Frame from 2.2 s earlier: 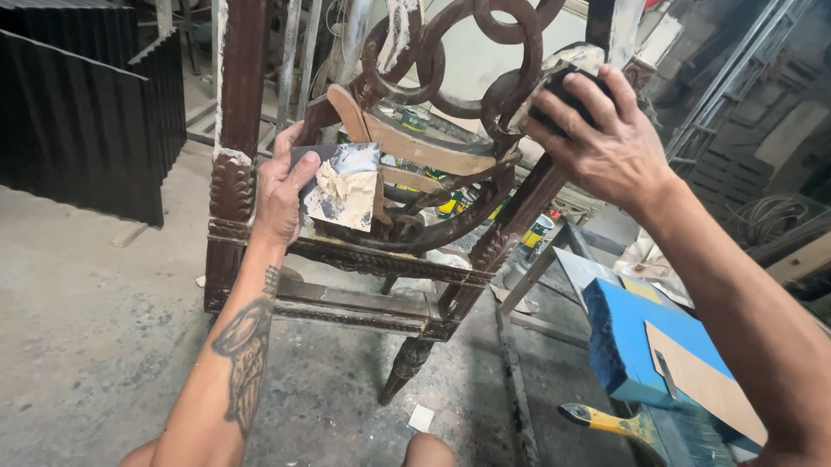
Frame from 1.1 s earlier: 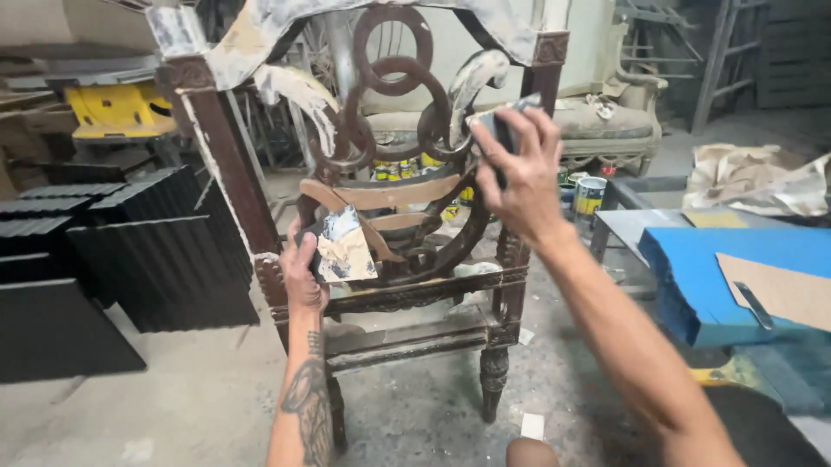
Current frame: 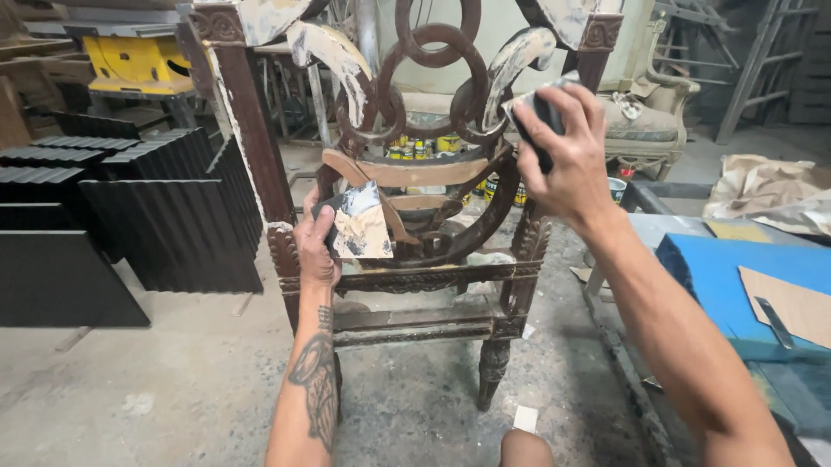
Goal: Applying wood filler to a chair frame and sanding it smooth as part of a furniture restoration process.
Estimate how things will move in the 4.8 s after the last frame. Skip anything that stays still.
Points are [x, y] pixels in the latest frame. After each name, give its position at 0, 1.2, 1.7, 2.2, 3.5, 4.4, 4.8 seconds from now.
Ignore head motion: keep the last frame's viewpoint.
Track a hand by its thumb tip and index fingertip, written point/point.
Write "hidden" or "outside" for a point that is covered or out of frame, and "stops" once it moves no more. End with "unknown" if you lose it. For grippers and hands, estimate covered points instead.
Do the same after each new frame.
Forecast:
black scraper with filler along its edge: [540, 119] [523, 105] [531, 111] [519, 122] [523, 114] [518, 154] [585, 151]
right hand: [525, 142]/[515, 110] [506, 114]/[519, 74] [520, 120]/[526, 82] [498, 138]/[495, 102] [507, 123]/[505, 88] [509, 168]/[510, 130] [624, 140]/[593, 114]

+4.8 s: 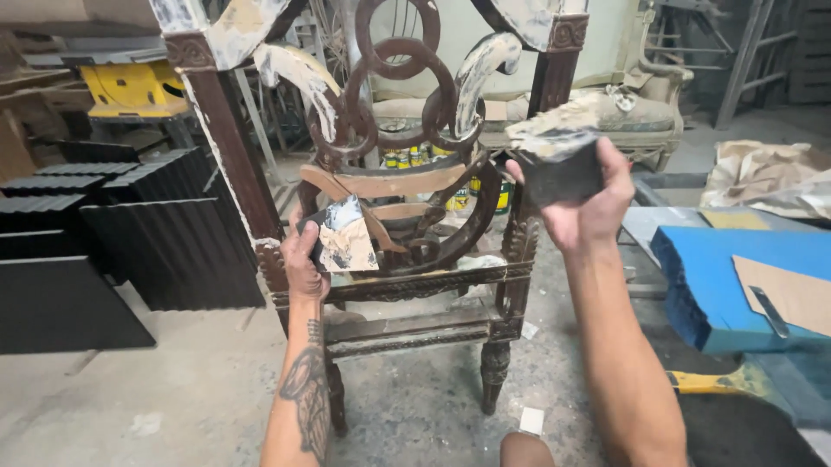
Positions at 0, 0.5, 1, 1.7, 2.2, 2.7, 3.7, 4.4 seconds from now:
black scraper with a mound of beige filler: [341, 236] [343, 235] [342, 237] [339, 238] [342, 238] [342, 239] [341, 239] [351, 303]
black scraper with filler along its edge: [560, 153] [544, 117] [518, 120] [546, 118] [492, 172] [445, 155] [448, 152] [503, 321]
left hand: [316, 225]/[315, 201] [318, 225]/[317, 200] [319, 227]/[317, 201] [317, 227]/[326, 208] [315, 226]/[317, 201] [315, 226]/[309, 198] [313, 226]/[309, 199] [317, 298]/[326, 297]
right hand: [596, 140]/[566, 116] [543, 123]/[532, 131] [518, 127]/[502, 143] [530, 131]/[535, 159] [488, 182]/[486, 152] [458, 188]/[463, 136] [454, 191]/[463, 134] [533, 310]/[511, 299]

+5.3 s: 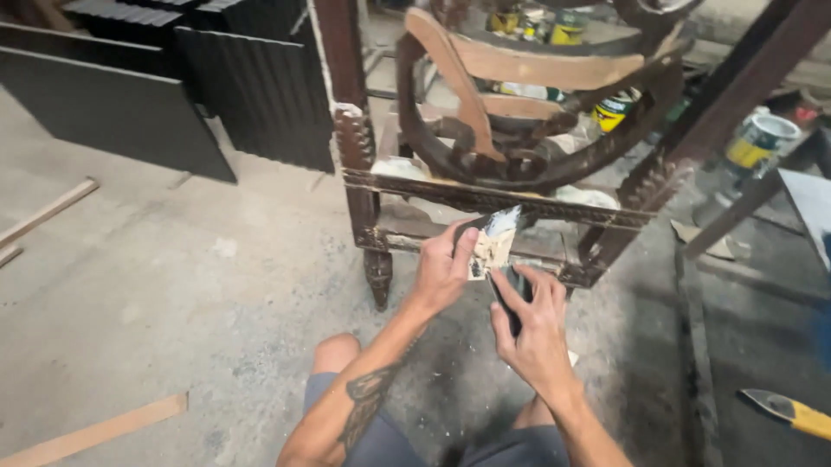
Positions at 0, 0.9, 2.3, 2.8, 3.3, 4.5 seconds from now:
black scraper with a mound of beige filler: [488, 240] [499, 134] [523, 130] stops
black scraper with filler along its edge: [510, 293] [735, 67] [725, 83] [744, 14] [741, 25] [725, 32]
left hand: [470, 233]/[481, 222] [463, 105]/[470, 87] [505, 84]/[516, 95] stops
right hand: [495, 305]/[492, 272] [672, 115]/[685, 79] [677, 124]/[677, 86] [693, 66]/[699, 25] [680, 82]/[691, 38] [677, 86]/[686, 40]

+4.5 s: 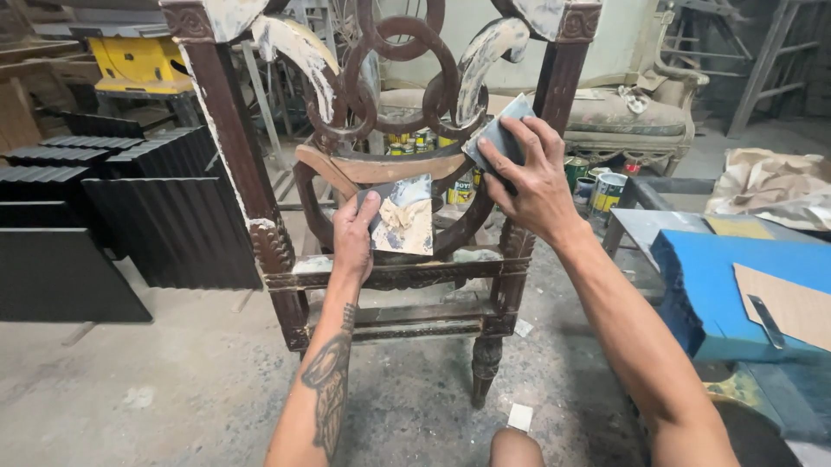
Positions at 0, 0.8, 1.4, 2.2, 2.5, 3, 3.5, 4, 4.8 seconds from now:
black scraper with filler along its edge: [500, 137] [495, 148] [498, 151] [512, 136] [497, 130] [511, 116] [525, 185] [506, 215] [488, 195]
right hand: [488, 171]/[481, 145] [472, 171]/[468, 148] [482, 178]/[477, 150] [497, 166]/[487, 152] [490, 155]/[475, 151] [522, 142]/[484, 142] [520, 194]/[521, 161] [498, 230]/[501, 190] [487, 217]/[500, 173]

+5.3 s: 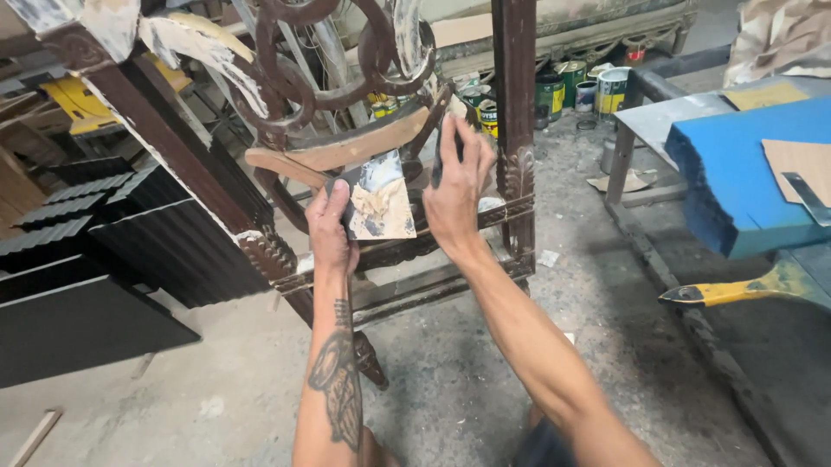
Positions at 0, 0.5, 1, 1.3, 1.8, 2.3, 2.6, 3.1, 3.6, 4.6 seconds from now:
black scraper with filler along its edge: [445, 140] [455, 135] [483, 113] [475, 86] [475, 147] [463, 198] [476, 137] [471, 183] [459, 137] [467, 140]
right hand: [450, 164]/[447, 114] [455, 162]/[461, 114] [483, 137]/[459, 126] [474, 104]/[445, 108] [476, 163]/[455, 147] [470, 212]/[458, 175] [474, 147]/[476, 117] [468, 205]/[473, 160] [463, 148]/[459, 119] [467, 146]/[463, 118]

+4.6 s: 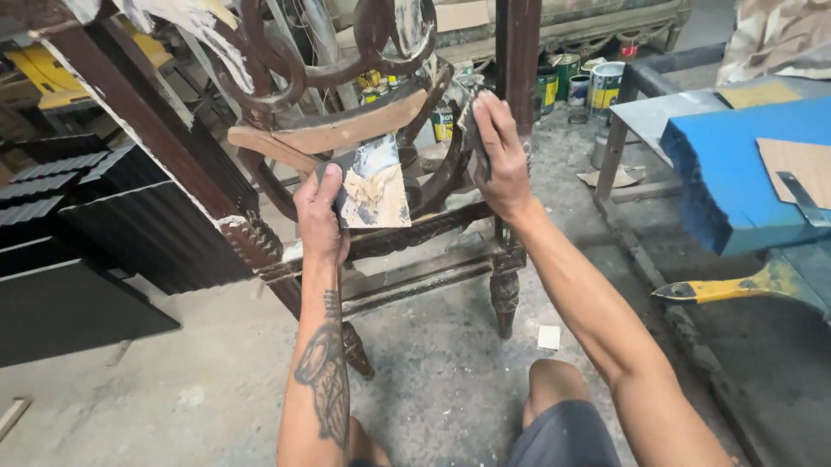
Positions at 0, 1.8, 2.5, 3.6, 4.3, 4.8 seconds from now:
black scraper with a mound of beige filler: [369, 183] hidden [369, 235] [427, 320] [314, 160] [406, 296]
black scraper with filler along its edge: [475, 127] [537, 246] [529, 340] [462, 325] [480, 239] [485, 307]
right hand: [475, 134]/[473, 104] [536, 254]/[537, 223] [526, 352]/[523, 333] [474, 360]/[446, 345] [485, 237]/[489, 212] [485, 292]/[483, 273]

